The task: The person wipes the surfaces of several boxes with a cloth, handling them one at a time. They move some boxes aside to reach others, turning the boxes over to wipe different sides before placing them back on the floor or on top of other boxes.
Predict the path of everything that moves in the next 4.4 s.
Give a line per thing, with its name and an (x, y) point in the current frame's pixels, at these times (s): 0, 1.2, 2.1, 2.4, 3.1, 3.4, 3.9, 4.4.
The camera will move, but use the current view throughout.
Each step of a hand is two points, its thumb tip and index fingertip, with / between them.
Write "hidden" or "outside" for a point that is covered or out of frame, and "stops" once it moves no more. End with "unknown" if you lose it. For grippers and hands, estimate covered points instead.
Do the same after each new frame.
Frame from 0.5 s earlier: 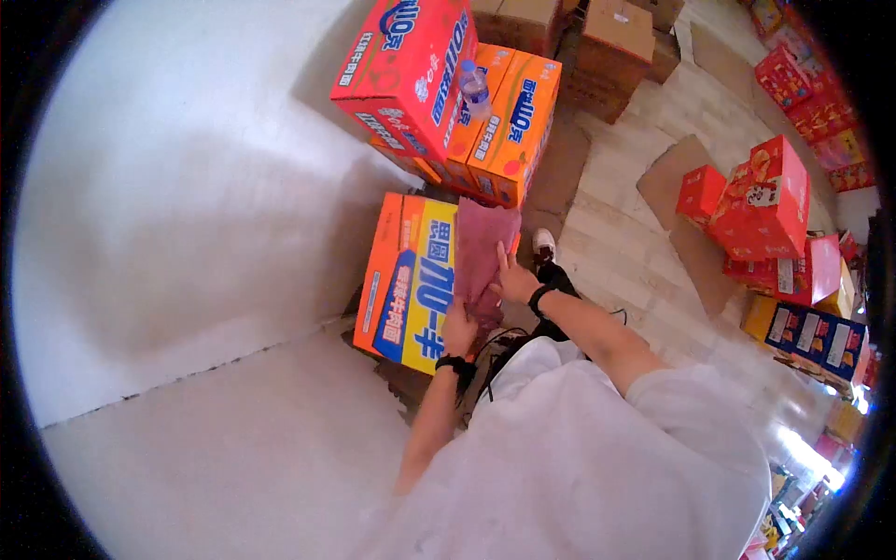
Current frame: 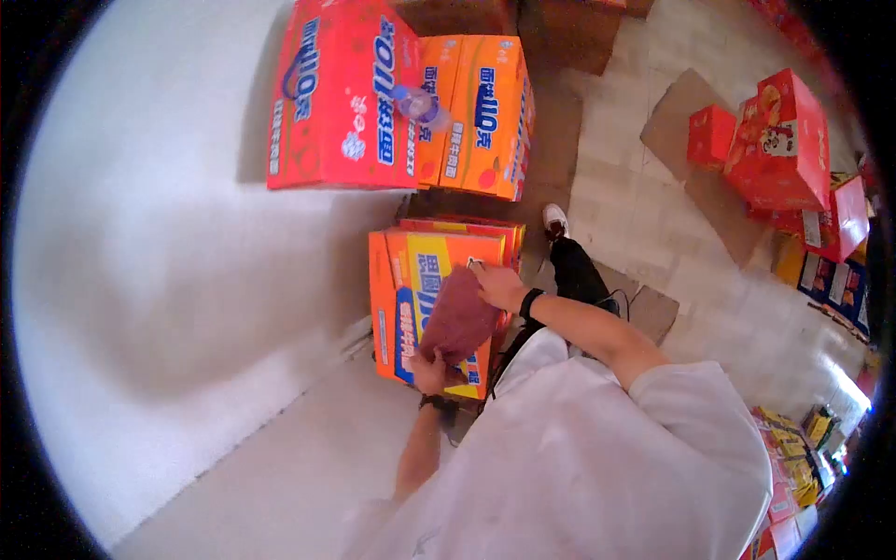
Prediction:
dusty pink cloth: (458, 315) (471, 251) (462, 312) (459, 333) (458, 260) (462, 284) (459, 385) (469, 399)
left hand: (438, 346)/(419, 341) (479, 261)/(463, 235) (472, 352)/(458, 332) (480, 362)/(460, 343) (483, 279)/(465, 253) (482, 313)/(467, 287) (465, 403)/(457, 385) (463, 394)/(448, 379)
right hand: (475, 286)/(481, 279) (527, 210)/(535, 202) (483, 326)/(496, 306) (479, 310)/(507, 275) (486, 238)/(514, 213) (485, 281)/(506, 260) (475, 391)/(476, 382) (484, 376)/(491, 375)

